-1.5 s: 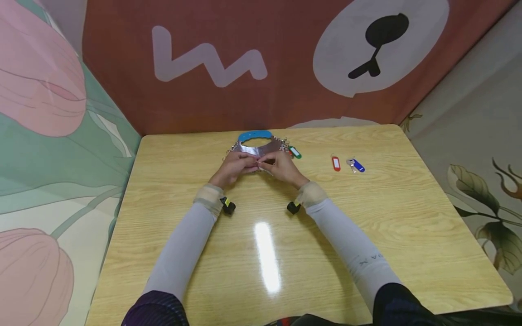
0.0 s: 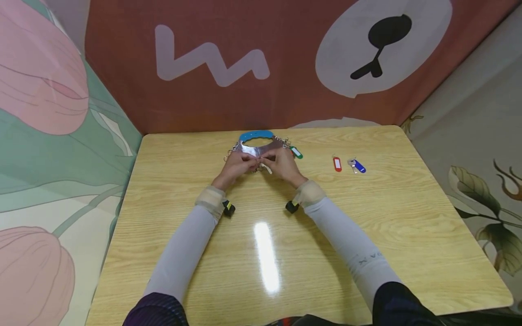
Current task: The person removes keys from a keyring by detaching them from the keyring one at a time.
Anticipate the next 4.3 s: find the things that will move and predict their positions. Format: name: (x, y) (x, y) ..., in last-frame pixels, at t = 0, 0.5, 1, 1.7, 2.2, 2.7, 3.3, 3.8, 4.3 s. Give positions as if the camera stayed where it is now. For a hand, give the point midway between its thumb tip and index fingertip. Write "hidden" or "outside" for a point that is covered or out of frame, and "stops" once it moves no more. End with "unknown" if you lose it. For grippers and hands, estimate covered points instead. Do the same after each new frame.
key with black tag: (267, 168) (269, 168) (269, 169) (269, 169) (270, 169) (272, 169) (283, 169) (331, 163) (373, 162)
right hand: (262, 159) (263, 159) (262, 162) (263, 160) (261, 163) (266, 161) (279, 160) (326, 153) (369, 153)

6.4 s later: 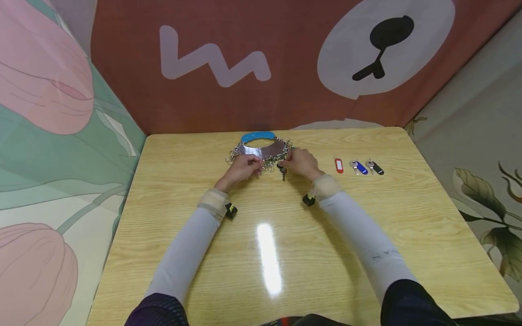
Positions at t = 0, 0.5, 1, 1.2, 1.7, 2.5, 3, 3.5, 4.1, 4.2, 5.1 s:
key with black tag and white label: (282, 168) (284, 170) (289, 163) (288, 162) (291, 162) (293, 160) (292, 163) stops
left hand: (266, 164) (269, 166) (273, 163) (276, 161) (282, 157) (286, 159) stops
right hand: (285, 165) (285, 165) (288, 155) (288, 153) (287, 150) (291, 159) (293, 163) (294, 163) (293, 161) (291, 163) (287, 165)

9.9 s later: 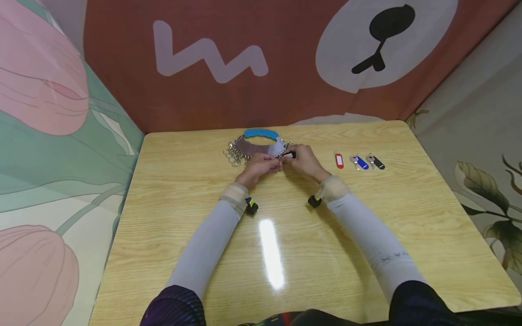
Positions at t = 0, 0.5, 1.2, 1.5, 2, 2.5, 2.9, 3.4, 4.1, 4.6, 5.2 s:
key with black tag and white label: (290, 155) (291, 155) (291, 154) (290, 158) (293, 153) (295, 157) (298, 158) (333, 158) (391, 168) (392, 181) (392, 182)
right hand: (285, 158) (285, 157) (286, 156) (283, 159) (287, 155) (291, 159) (295, 158) (329, 159) (388, 171) (393, 177) (353, 156)

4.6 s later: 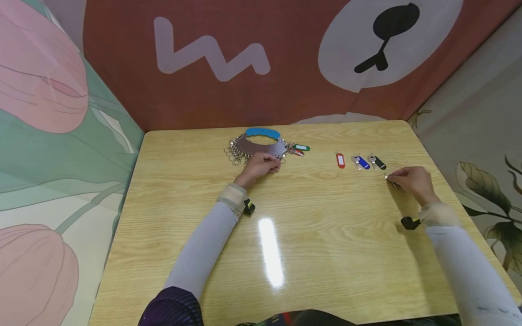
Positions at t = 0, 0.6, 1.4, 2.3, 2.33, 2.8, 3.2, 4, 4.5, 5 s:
key with green tag: (302, 148) (302, 148) (297, 145) (297, 158) stops
left hand: (282, 163) (282, 160) (288, 159) (286, 153) (286, 153) (287, 149) (289, 152) (290, 155) stops
right hand: (394, 177) (354, 155) (295, 146) (292, 149) (292, 149) (291, 153) (291, 155) (290, 162) (289, 162) (288, 158)

